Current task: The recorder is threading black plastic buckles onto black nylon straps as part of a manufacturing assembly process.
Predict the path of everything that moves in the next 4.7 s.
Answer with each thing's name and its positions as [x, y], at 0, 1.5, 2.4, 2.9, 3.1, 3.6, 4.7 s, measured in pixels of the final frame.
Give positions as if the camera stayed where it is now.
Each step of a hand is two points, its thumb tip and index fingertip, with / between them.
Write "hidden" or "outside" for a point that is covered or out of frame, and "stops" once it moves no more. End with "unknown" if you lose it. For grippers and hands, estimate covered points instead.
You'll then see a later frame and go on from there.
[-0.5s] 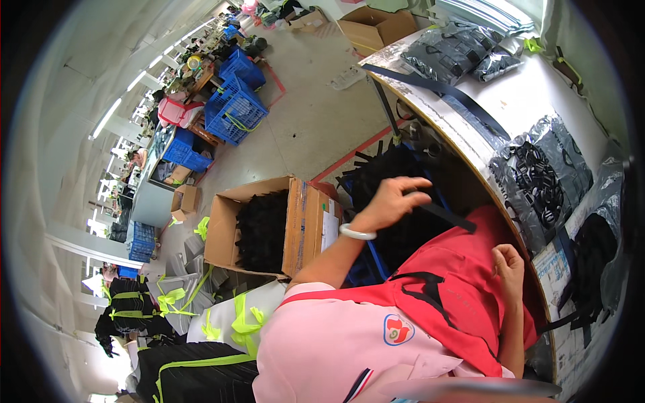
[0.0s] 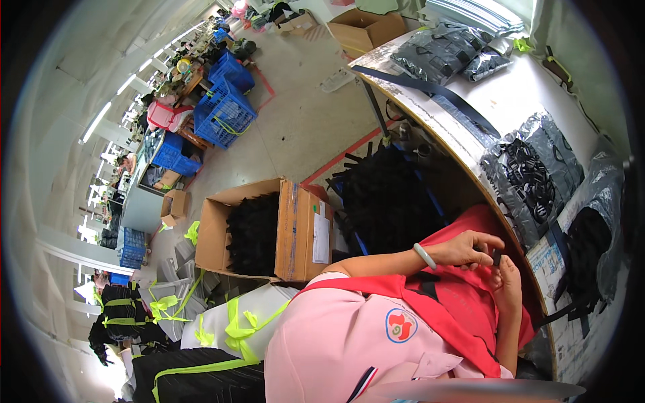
black strap with plastic buckle: [496, 258] [497, 272] [494, 248] [492, 249] [492, 251] [492, 259] [487, 253]
black nylon strap: [554, 316] [552, 311] [517, 273] [516, 274] [512, 276] [512, 272] [505, 267]
left hand: [487, 267]/[499, 249] [496, 274]/[491, 279] [499, 255]/[503, 250] [496, 253]/[501, 247] [496, 256]/[500, 250] [492, 265]/[499, 259] [489, 260]/[491, 262]
right hand: [500, 259]/[495, 261] [552, 311]/[555, 298] [514, 269]/[506, 271] [514, 266]/[506, 265] [511, 265]/[505, 263] [511, 262]/[504, 259] [502, 261]/[497, 266]

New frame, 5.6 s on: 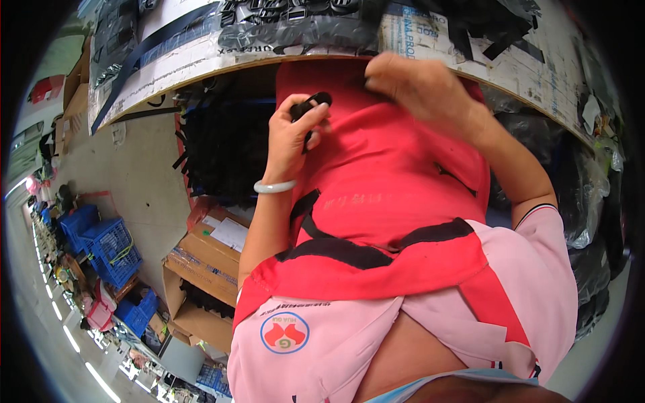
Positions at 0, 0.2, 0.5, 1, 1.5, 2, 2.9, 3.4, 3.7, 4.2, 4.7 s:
black strap with plastic buckle: [306, 107] [313, 106] [325, 112] [329, 109] [334, 113] [327, 108] [339, 111] [321, 104] [324, 108] [320, 116] [304, 145]
black nylon strap: [373, 22] [372, 130] [379, 128] [379, 125] [376, 123] [380, 131] [373, 121] [356, 99] [359, 110] [350, 120] [328, 128]
left hand: [322, 106]/[315, 106] [331, 104]/[331, 95] [346, 111]/[345, 108] [350, 106]/[351, 104] [350, 108]/[350, 100] [346, 104]/[349, 106] [344, 107]/[346, 99] [340, 95]/[344, 91] [346, 101]/[347, 92] [338, 113]/[341, 104] [315, 144]/[317, 136]
right hand: [375, 85]/[375, 78] [355, 106]/[353, 109] [353, 104]/[349, 100] [357, 96]/[356, 103] [357, 87]/[352, 90] [361, 98]/[360, 102] [360, 85]/[352, 91] [368, 106]/[362, 92] [360, 97]/[364, 93] [353, 99]/[354, 110] [332, 109]/[335, 117]

